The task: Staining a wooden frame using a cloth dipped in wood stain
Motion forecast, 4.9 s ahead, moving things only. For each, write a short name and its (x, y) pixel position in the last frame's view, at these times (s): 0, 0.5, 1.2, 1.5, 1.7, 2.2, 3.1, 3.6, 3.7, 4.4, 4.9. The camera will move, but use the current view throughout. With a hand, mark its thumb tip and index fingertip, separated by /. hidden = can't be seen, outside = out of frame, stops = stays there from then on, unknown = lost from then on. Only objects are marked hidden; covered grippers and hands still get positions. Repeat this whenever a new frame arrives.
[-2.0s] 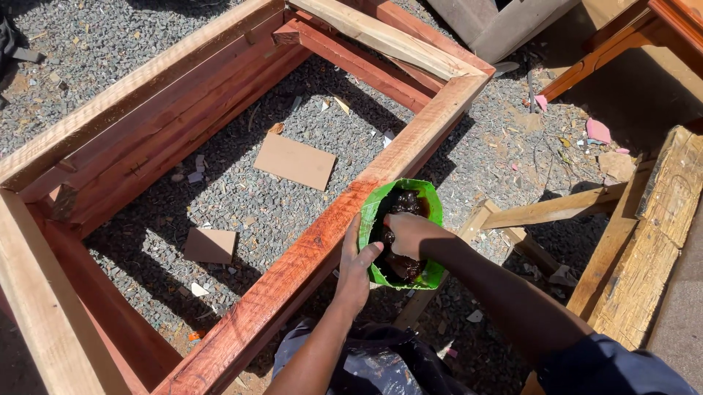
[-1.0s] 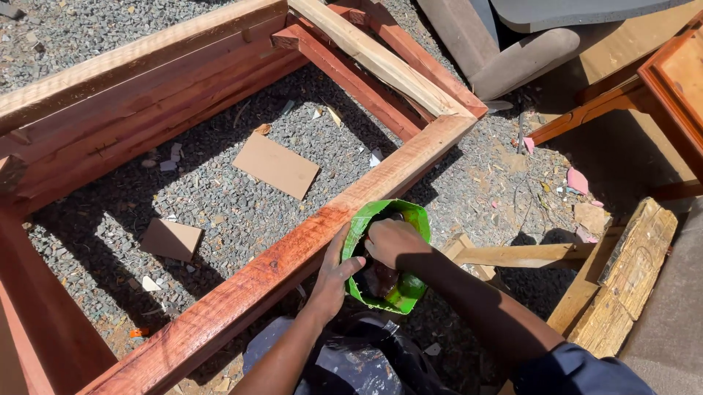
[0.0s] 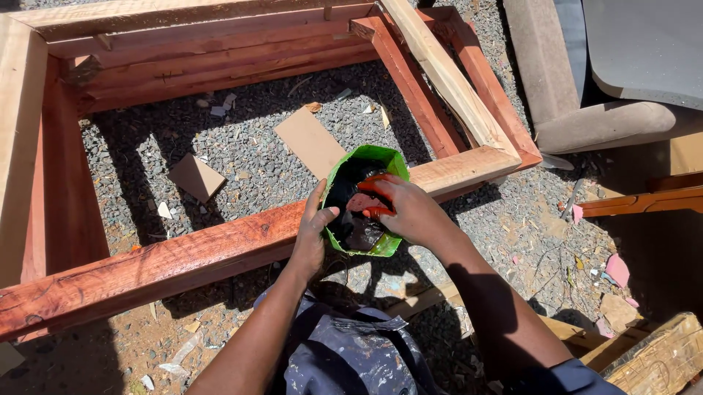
green plastic stain container: (365, 201) (302, 155) (295, 135) (298, 134) (309, 138) (319, 140) (337, 145) stops
red stain-soaked cloth: (365, 204) (288, 171) (302, 156) (307, 151) (310, 148) (332, 154) (347, 151) (334, 158) (338, 159) (335, 154) (329, 146)
left hand: (340, 208)/(327, 175) (271, 166)/(259, 140) (263, 144)/(253, 123) (268, 141)/(258, 119) (282, 143)/(273, 124) (293, 140)/(287, 124) (311, 142)/(308, 121) stops
right hand: (373, 214)/(365, 189) (384, 174)/(379, 171) (375, 133)/(386, 135) (327, 115)/(324, 103) (309, 173)/(304, 162) (323, 183)/(319, 169) (341, 177)/(338, 167) (323, 140)/(326, 136) (331, 143)/(332, 146) (337, 162)/(344, 161) (330, 146)/(340, 160)

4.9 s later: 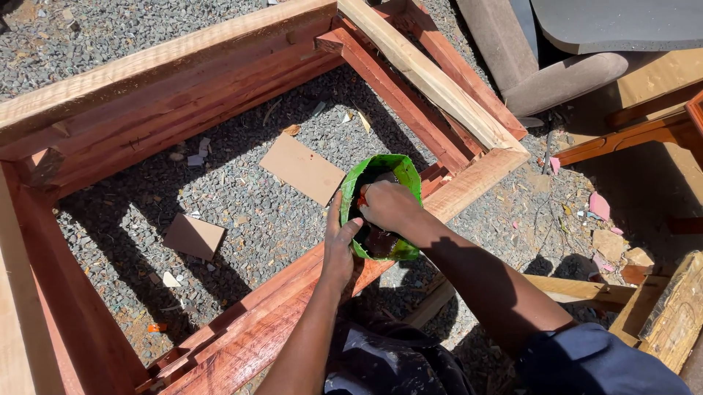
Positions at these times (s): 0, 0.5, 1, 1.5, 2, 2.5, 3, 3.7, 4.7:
green plastic stain container: (381, 206) (373, 202) (371, 203) (347, 200) (330, 200) (323, 203) (316, 203) (325, 208) (325, 210)
red stain-soaked cloth: (361, 200) (356, 191) (371, 198) (437, 207) (417, 226) (432, 203) (401, 222) (395, 237) (435, 195)
left hand: (360, 217)/(338, 187) (354, 214)/(333, 186) (351, 214)/(330, 185) (319, 218)/(300, 195) (305, 222)/(292, 194) (298, 225)/(286, 202) (291, 227)/(279, 204) (300, 231)/(296, 211) (300, 234)/(302, 217)
right hand: (362, 199)/(377, 211) (360, 194)/(372, 209) (377, 199)/(369, 195) (436, 197)/(431, 188) (406, 233)/(404, 222) (432, 213)/(425, 205) (407, 231)/(412, 221) (402, 244)/(401, 241) (443, 206)/(438, 198)

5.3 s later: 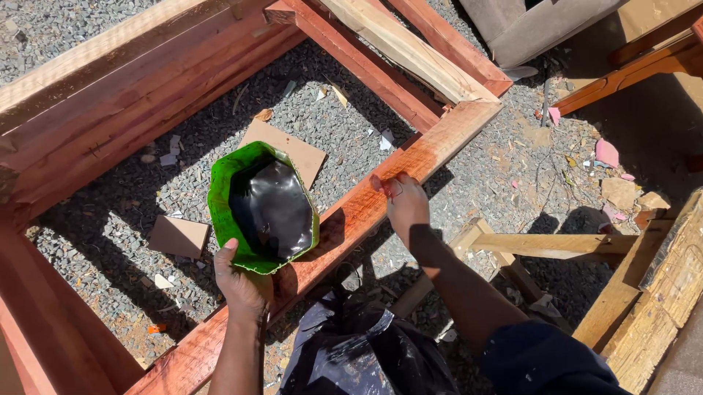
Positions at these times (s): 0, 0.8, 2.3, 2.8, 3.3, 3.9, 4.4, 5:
green plastic stain container: (264, 207) (197, 238) (88, 353) (149, 377) outside outside outside outside
red stain-soaked cloth: (382, 184) (274, 271) (244, 298) (288, 372) (220, 394) (280, 375) outside (328, 364)
left hand: (236, 232)/(242, 220) (166, 280)/(177, 261) outside/(61, 372) outside/(105, 354) outside/(168, 368) outside outside outside
right hand: (387, 194)/(387, 192) (283, 282)/(290, 286) (256, 304)/(255, 285) (281, 368)/(282, 338) outside/(233, 369) outside/(273, 384) outside (335, 370)/(348, 354)

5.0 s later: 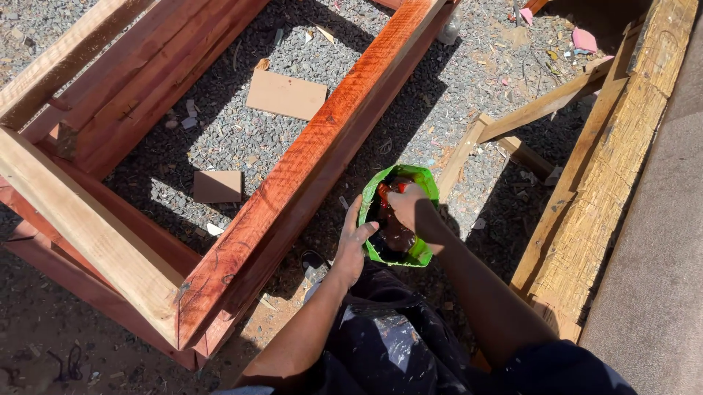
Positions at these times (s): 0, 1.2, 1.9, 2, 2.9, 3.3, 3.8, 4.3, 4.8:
green plastic stain container: (399, 216) (386, 203) (365, 202) (362, 203) (369, 203) (371, 203) (370, 211) (373, 215) (383, 217)
red stain-soaked cloth: (388, 201) (377, 187) (356, 182) (352, 181) (364, 192) (374, 199) (364, 199) (365, 201) (372, 204)
left hand: (377, 222)/(360, 193) (366, 209)/(346, 183) (341, 211)/(323, 185) (338, 213)/(319, 184) (344, 208)/(327, 182) (348, 209)/(329, 182) (347, 217)/(330, 190) (349, 222)/(333, 197) (361, 224)/(344, 195)
right hand: (395, 201)/(402, 190) (385, 201)/(381, 191) (363, 190)/(359, 170) (362, 182)/(358, 169) (366, 205)/(365, 183) (367, 196)/(366, 187) (355, 197)/(371, 210) (372, 215)/(378, 217) (379, 223)/(377, 213)

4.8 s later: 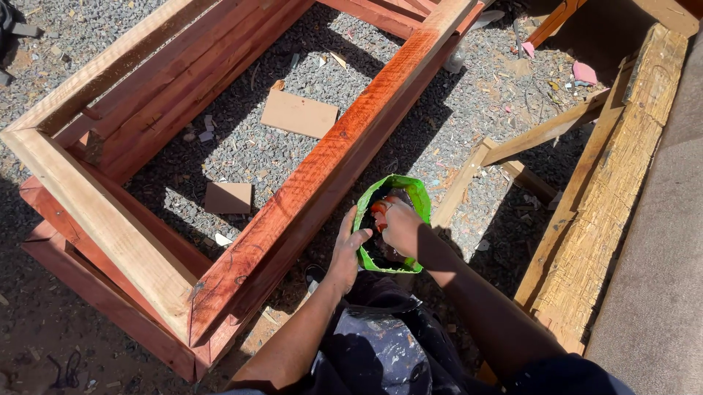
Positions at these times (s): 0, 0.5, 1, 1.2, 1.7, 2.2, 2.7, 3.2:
green plastic stain container: (391, 224) (382, 204) (367, 166) (368, 152) (360, 124) (313, 115) (308, 119) (298, 128)
red stain-soaked cloth: (380, 213) (381, 190) (380, 160) (375, 144) (395, 85) (402, 123) (353, 176) (349, 174)
left hand: (370, 229)/(355, 204) (361, 210)/(345, 186) (345, 172)/(327, 154) (346, 158)/(328, 142) (334, 135)/(318, 124) (292, 133)/(291, 123) (285, 129)/(287, 123) (274, 144)/(277, 135)
right hand: (387, 232)/(385, 222) (375, 205)/(371, 174) (387, 170)/(373, 151) (374, 153)/(378, 128) (403, 73)/(396, 61) (403, 124)/(407, 115) (347, 179)/(350, 174) (347, 175)/(350, 176)

